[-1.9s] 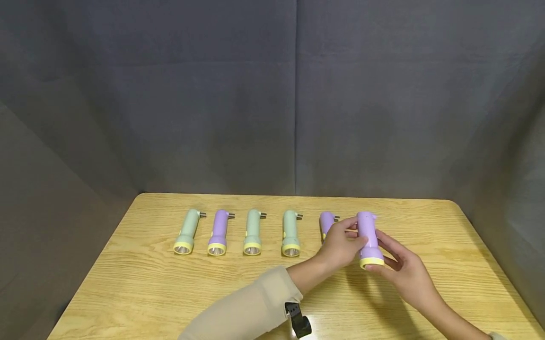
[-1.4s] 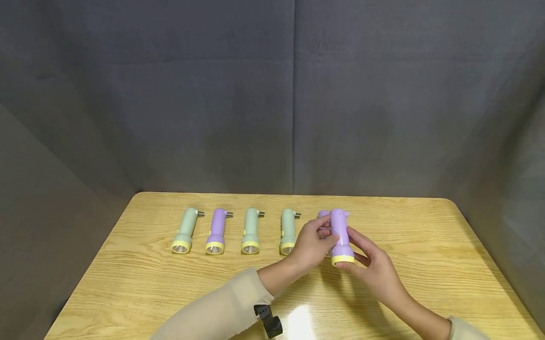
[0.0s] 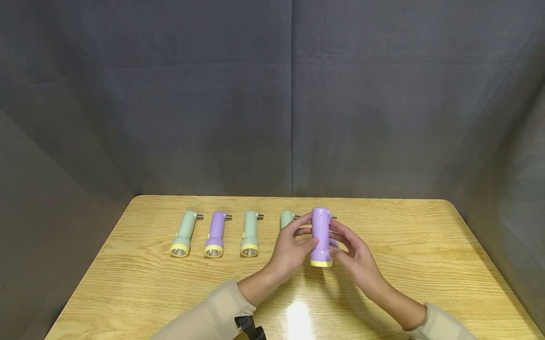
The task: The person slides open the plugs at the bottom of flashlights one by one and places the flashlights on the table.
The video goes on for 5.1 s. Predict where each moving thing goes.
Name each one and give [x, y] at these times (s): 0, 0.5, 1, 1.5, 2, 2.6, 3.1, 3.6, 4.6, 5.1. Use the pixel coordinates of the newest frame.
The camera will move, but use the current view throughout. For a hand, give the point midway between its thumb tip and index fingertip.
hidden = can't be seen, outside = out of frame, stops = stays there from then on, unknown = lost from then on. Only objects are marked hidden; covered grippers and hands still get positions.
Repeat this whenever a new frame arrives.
purple flashlight with yellow rim: [321, 237] [322, 239] [323, 242] [323, 243] [322, 244] [321, 245] stops
right hand: [327, 230] [327, 226] [325, 230] [325, 231] [325, 233] [322, 238] [321, 240] stops

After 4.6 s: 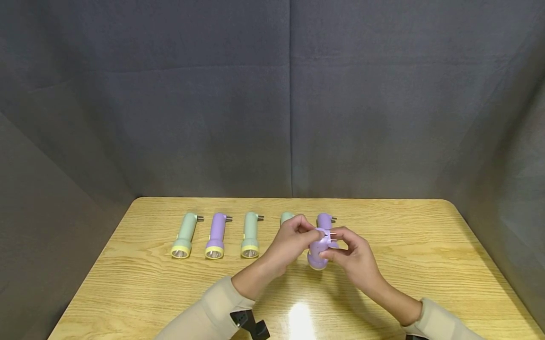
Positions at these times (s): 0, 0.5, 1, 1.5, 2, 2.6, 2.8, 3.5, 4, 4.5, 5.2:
purple flashlight with yellow rim: [319, 249] [319, 249] [320, 249] [321, 249] [323, 247] [323, 247] [323, 246] [324, 245] [321, 237] [319, 233] [321, 231]
left hand: [317, 231] [318, 232] [319, 232] [319, 230] [321, 227] [319, 232] [319, 233] [318, 228] [314, 217] stops
right hand: [319, 242] [319, 242] [320, 242] [320, 241] [323, 240] [325, 237] [324, 237] [325, 233] [327, 232] [322, 240] [324, 238]

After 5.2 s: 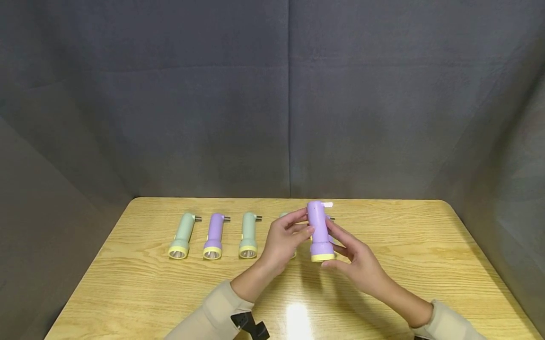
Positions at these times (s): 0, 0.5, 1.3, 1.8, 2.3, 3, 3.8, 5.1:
purple flashlight with yellow rim: [319, 231] [334, 226] [363, 222] [368, 228] [367, 232] [366, 234] stops
left hand: [311, 215] [326, 212] [352, 209] [355, 217] [357, 222] [355, 226] [355, 226] [356, 208]
right hand: [322, 238] [337, 232] [365, 225] [369, 229] [368, 234] [365, 238] [366, 238] [380, 222]

